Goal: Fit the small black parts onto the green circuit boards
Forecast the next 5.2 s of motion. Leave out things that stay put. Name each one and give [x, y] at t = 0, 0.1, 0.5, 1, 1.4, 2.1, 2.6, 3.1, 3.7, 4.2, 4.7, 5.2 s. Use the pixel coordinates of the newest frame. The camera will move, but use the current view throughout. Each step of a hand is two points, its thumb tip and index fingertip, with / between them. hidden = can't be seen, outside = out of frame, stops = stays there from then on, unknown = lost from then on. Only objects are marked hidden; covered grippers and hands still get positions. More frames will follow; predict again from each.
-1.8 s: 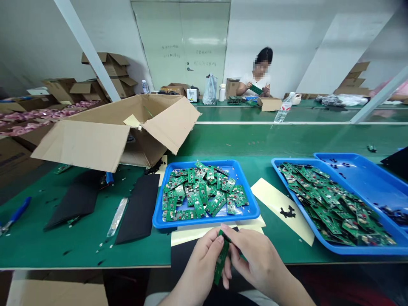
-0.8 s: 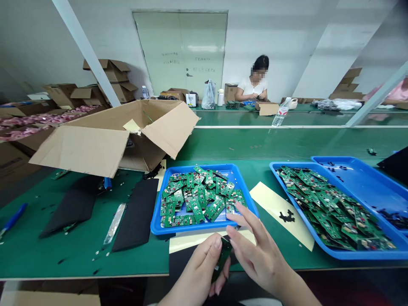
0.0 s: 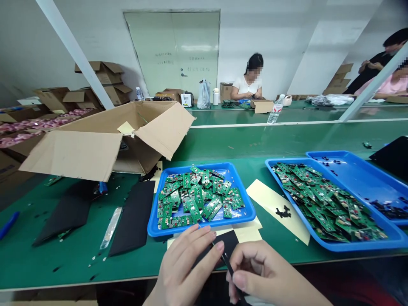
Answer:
green circuit board: [217, 253] [216, 252] [219, 259] [224, 263] [220, 253] [214, 253] [215, 251] [222, 249] [223, 261] [224, 261] [222, 250] [222, 261]
thin black foam strip: [231, 272] [231, 274] [238, 282] [229, 267] hidden hidden hidden [244, 228] [230, 270] [229, 268] [229, 263] [249, 288]
left hand: [204, 258]/[222, 248] [205, 257]/[218, 245] [222, 267]/[224, 240] [234, 289]/[229, 248] [221, 257]/[220, 233] [214, 236]/[222, 229] [220, 239]/[230, 246] [220, 255]/[225, 235] [211, 259]/[217, 246] [226, 275]/[227, 244] [220, 253]/[222, 240] [226, 275]/[225, 251]
right hand: [232, 283]/[233, 285] [232, 279]/[233, 284] [232, 273]/[237, 282] [225, 272]/[237, 277] [225, 246]/[224, 256] [230, 237]/[219, 227] [232, 232]/[223, 236] [274, 216]/[257, 200] [229, 278]/[235, 302] [226, 276]/[238, 291] [228, 277]/[244, 297] [228, 278]/[244, 296]

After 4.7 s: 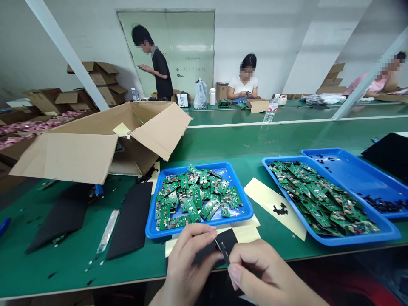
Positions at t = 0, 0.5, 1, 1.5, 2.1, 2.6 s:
green circuit board: [220, 249] [220, 260] [222, 268] [220, 267] [223, 259] [236, 248]
thin black foam strip: [228, 262] [247, 286] hidden hidden [244, 253] [258, 249]
left hand: [218, 252]/[220, 239] [225, 274]/[223, 250] [220, 266]/[221, 237] [214, 253]/[224, 244] [214, 242]/[216, 235] [220, 232]/[223, 229]
right hand: [226, 276]/[242, 294] [226, 277]/[242, 294] [231, 256]/[239, 281] [229, 247]/[228, 265] [227, 273]/[236, 259] [243, 244]/[250, 252]

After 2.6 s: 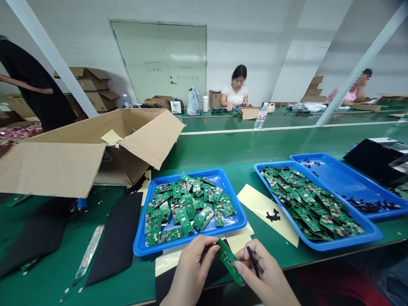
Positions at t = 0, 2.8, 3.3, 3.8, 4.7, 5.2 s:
green circuit board: hidden hidden hidden [210, 240] [203, 273] [201, 281]
thin black foam strip: [253, 262] hidden hidden [275, 208] hidden hidden
right hand: [238, 258]/[245, 265] [289, 166]/[293, 164] [279, 186]/[282, 180] [273, 197]/[268, 196] [225, 255]/[205, 245] [232, 246]/[212, 243]

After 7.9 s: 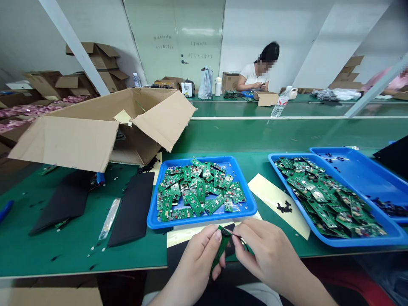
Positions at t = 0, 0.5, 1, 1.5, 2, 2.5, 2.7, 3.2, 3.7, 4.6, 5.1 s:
green circuit board: [221, 249] [222, 247] [227, 243] [231, 243] [221, 241] [225, 243] [229, 248] [229, 250] [223, 237] [218, 236] [218, 235]
thin black foam strip: [238, 240] [227, 232] [233, 224] [241, 247] [244, 262] [236, 258] [238, 258] [233, 252] [229, 237] hidden hidden
left hand: [225, 229]/[228, 253] [227, 230]/[228, 257] [228, 235]/[238, 251] [222, 247]/[232, 228] [213, 242]/[230, 240] [218, 246]/[229, 232] [225, 257]/[231, 235] [235, 275]/[233, 236] [229, 251]/[226, 224] [220, 243]/[213, 220] [221, 246]/[220, 222]
right hand: [238, 234]/[236, 244] [237, 230]/[229, 235] [248, 223]/[248, 196] [259, 241]/[243, 264] [257, 260]/[238, 274] [243, 267]/[239, 285] [242, 262]/[244, 279] [230, 257]/[240, 268] [231, 242]/[222, 236] [229, 245]/[229, 255] [232, 228]/[225, 235]

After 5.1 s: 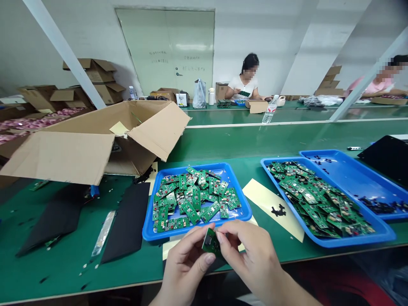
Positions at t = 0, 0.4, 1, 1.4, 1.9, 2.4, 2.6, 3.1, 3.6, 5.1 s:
green circuit board: [211, 242] [215, 248] [215, 261] [217, 254] [220, 255] [217, 243] [215, 250] [217, 256] [220, 262] [223, 233]
left hand: [214, 252]/[212, 229] [214, 241]/[223, 224] [220, 250]/[236, 247] [216, 245]/[222, 223] [222, 254]/[236, 233] [214, 250]/[218, 234] [197, 249]/[214, 244] [204, 257]/[213, 250] [222, 275]/[223, 250] unknown
right hand: [224, 234]/[218, 241] [225, 233]/[220, 239] [231, 234]/[223, 242] [233, 234]/[228, 247] [231, 234]/[223, 239] [243, 232]/[238, 240] [227, 256]/[231, 271] [224, 269]/[231, 274] [224, 272]/[231, 277] [219, 237]/[216, 226]

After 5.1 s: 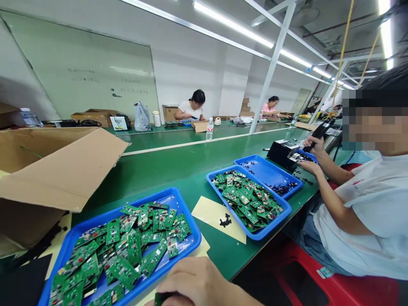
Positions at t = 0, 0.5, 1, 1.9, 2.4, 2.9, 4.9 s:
right hand: outside/[153, 293] [243, 187]/[244, 183] [241, 185]/[243, 184] outside outside outside [202, 281]/[202, 270]

